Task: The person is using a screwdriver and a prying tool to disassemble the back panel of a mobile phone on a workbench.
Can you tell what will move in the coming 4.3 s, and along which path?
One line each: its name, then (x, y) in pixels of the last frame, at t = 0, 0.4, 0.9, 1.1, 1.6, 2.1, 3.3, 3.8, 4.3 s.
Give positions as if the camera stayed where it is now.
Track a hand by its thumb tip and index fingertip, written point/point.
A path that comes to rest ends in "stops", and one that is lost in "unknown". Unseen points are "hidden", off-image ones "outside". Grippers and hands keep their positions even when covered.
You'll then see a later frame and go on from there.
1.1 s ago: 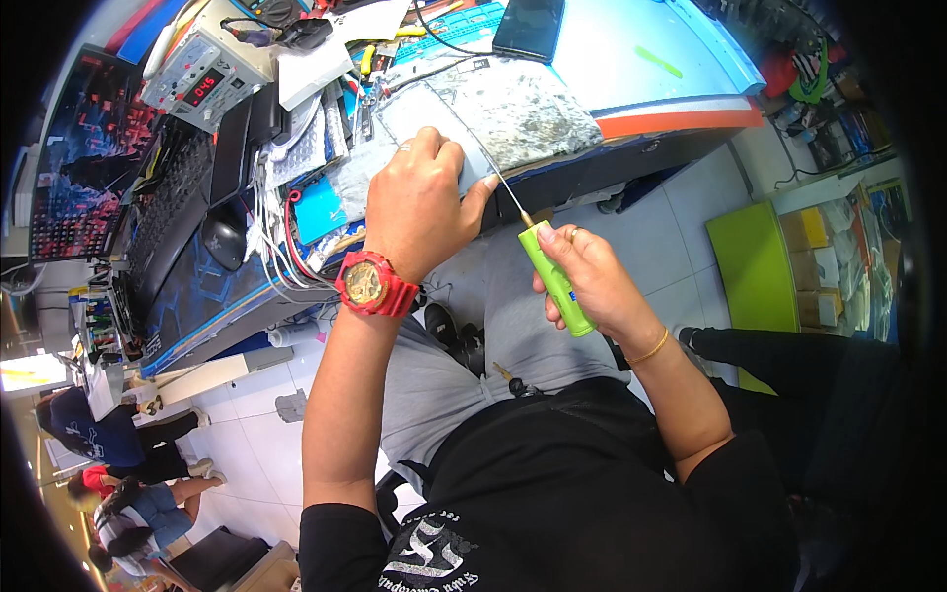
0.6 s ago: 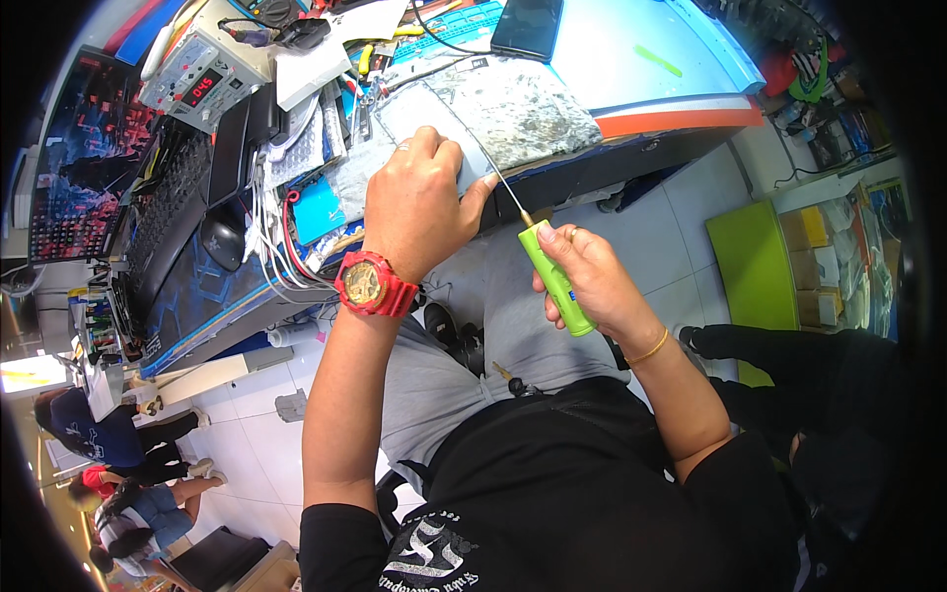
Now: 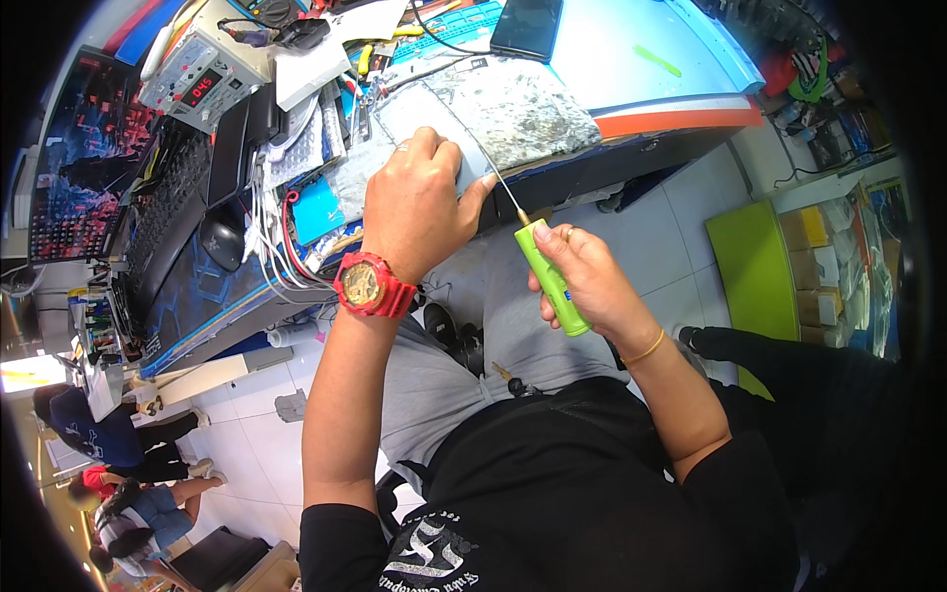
left hand: (487, 182)/(451, 169) (486, 181)/(450, 168) (482, 173)/(450, 168) (480, 167)/(449, 167) (481, 165)/(447, 166) (477, 164)/(448, 166) (481, 176)/(448, 165) stops
right hand: (539, 220)/(539, 258) (539, 219)/(539, 256) (535, 233)/(545, 253) (530, 231)/(542, 250) (527, 228)/(539, 248) (526, 228)/(540, 248) (531, 247)/(543, 259) stops

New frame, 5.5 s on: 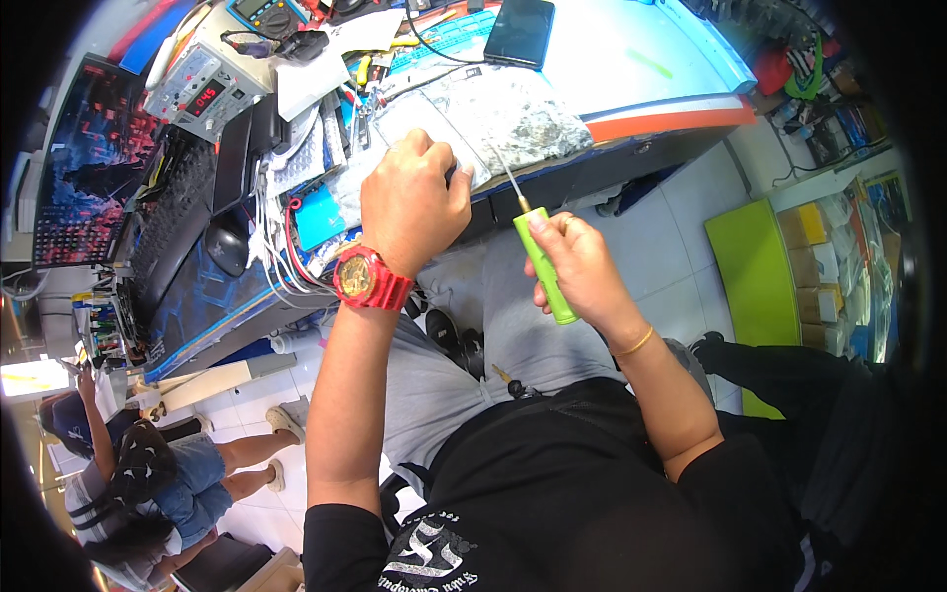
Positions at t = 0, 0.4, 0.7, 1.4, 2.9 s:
green-handled screwdriver tool: (537, 246) (561, 281) (542, 270) (534, 246) (543, 227)
light grey phone panel: (431, 149) (438, 170) (441, 179) stops
right hand: (532, 216)/(535, 244) (555, 258)/(557, 275) (528, 250)/(543, 273) (515, 223)/(538, 248) (520, 231)/(562, 225)

